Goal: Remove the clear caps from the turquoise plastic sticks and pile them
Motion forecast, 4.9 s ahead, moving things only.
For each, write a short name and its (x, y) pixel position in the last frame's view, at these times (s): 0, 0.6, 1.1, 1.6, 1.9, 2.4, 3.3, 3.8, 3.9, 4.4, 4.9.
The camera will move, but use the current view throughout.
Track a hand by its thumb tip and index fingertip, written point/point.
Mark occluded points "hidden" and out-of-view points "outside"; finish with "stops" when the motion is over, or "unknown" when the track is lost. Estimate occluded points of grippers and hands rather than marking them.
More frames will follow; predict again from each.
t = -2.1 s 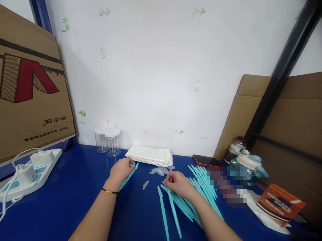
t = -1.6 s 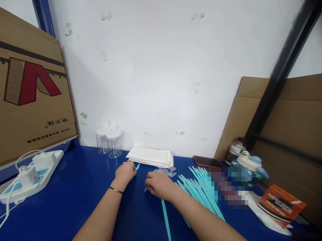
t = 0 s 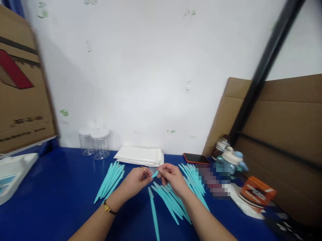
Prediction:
turquoise plastic stick: (146, 180) (151, 188) (151, 189) (152, 189) (151, 189) (151, 189) (153, 185) (152, 187) (153, 191) (168, 196) hidden
left hand: (153, 178)/(151, 181) (157, 181)/(153, 181) (158, 181)/(153, 182) (157, 181)/(153, 182) (157, 182)/(153, 182) (157, 181)/(153, 182) (158, 180)/(153, 182) (158, 181)/(152, 182) (159, 184)/(153, 183) (120, 177)/(120, 173) (123, 175)/(120, 175)
right hand: (160, 168)/(158, 170) (155, 171)/(157, 173) (156, 172)/(157, 173) (156, 172)/(157, 173) (155, 172)/(157, 172) (156, 172)/(158, 173) (155, 171)/(157, 172) (155, 172)/(156, 173) (155, 172)/(156, 173) (164, 179)/(162, 176) (163, 181)/(161, 177)

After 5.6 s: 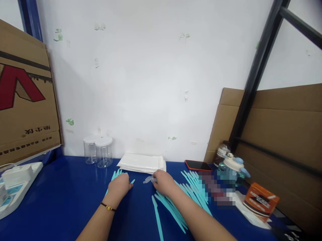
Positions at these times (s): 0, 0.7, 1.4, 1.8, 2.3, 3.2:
turquoise plastic stick: (124, 189) (126, 186) (146, 195) (146, 195) (146, 195) (140, 196)
clear plastic cap: hidden (156, 175) (162, 176) (160, 177) (158, 179) (168, 173)
left hand: (132, 184)/(128, 185) (133, 182)/(129, 184) (155, 186)/(153, 187) (156, 187)/(154, 188) (157, 186)/(154, 188) (149, 182)/(148, 179)
right hand: (155, 182)/(154, 179) (159, 176)/(157, 178) (164, 172)/(164, 173) (161, 175)/(161, 177) (159, 177)/(160, 178) (168, 173)/(169, 172)

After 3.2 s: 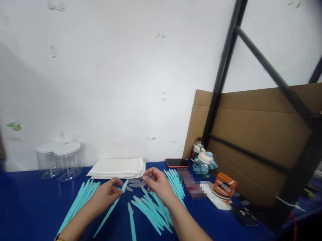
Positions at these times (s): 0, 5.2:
turquoise plastic stick: (112, 208) (104, 214)
left hand: (123, 190)/(123, 186) outside/(137, 228)
right hand: (143, 177)/(145, 176) (182, 226)/(170, 219)

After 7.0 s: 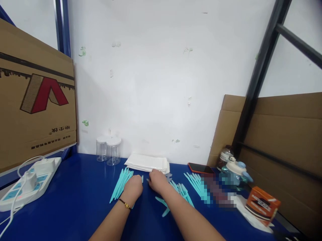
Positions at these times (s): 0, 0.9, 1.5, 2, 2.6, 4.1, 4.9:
turquoise plastic stick: hidden (145, 189) (147, 200) stops
turquoise plastic stick: hidden hidden (126, 182) (131, 183) (156, 190) (138, 183) (151, 184)
clear plastic cap: (148, 179) (180, 173) (179, 172) (180, 174) (173, 177) hidden hidden
clear plastic cap: hidden hidden hidden hidden hidden (159, 178) (169, 176)
right hand: (149, 182)/(150, 180) (184, 171)/(182, 172) (185, 169)/(181, 169) (183, 170)/(181, 169) (176, 174)/(177, 174) (161, 184)/(161, 184) (172, 177)/(171, 174)

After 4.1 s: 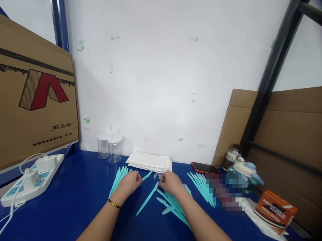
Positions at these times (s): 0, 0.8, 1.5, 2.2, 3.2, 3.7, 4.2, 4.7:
turquoise plastic stick: (138, 182) (152, 183) (157, 184) (157, 185) (162, 204) stops
turquoise plastic stick: hidden hidden hidden hidden (123, 182) (127, 185) (144, 187) (148, 190)
clear plastic cap: (160, 177) (171, 176) (173, 177) (171, 180) hidden hidden hidden hidden
clear plastic cap: hidden hidden hidden hidden (155, 176) (151, 175) (166, 174) (161, 175)
left hand: (141, 180)/(139, 182) (155, 182)/(153, 184) (160, 184)/(156, 186) (159, 185)/(156, 186) (129, 178)/(129, 176) (131, 178)/(132, 178) (147, 177)/(148, 172) (155, 183)/(153, 174)
right hand: (163, 183)/(163, 183) (174, 178)/(173, 174) (176, 174)/(175, 177) (175, 176)/(174, 180) (165, 177)/(160, 177) (154, 175)/(152, 176) (168, 172)/(169, 171) (165, 171)/(166, 172)

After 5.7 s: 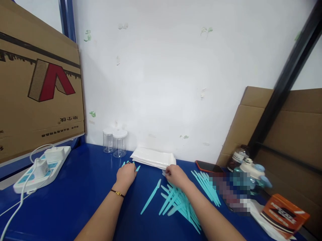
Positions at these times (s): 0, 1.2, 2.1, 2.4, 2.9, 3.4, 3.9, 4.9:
turquoise plastic stick: (130, 178) (155, 180) (185, 200) stops
turquoise plastic stick: hidden hidden (132, 174) (137, 177) (147, 175) (157, 178) (159, 181) (152, 189)
clear plastic cap: hidden hidden hidden (164, 171) (173, 165) (180, 173) (178, 177) hidden
left hand: (136, 172)/(135, 172) (162, 177)/(160, 179) (136, 172)/(135, 170) (139, 174)/(139, 175) (148, 175)/(147, 176) (160, 178)/(158, 179) (161, 180)/(159, 181) (132, 170)/(131, 171)
right hand: (169, 174)/(167, 175) (174, 166)/(174, 169) (178, 177)/(176, 177) (168, 173)/(166, 173) (173, 168)/(173, 167) (184, 171)/(181, 172) (181, 174)/(177, 176) (171, 176)/(170, 175)

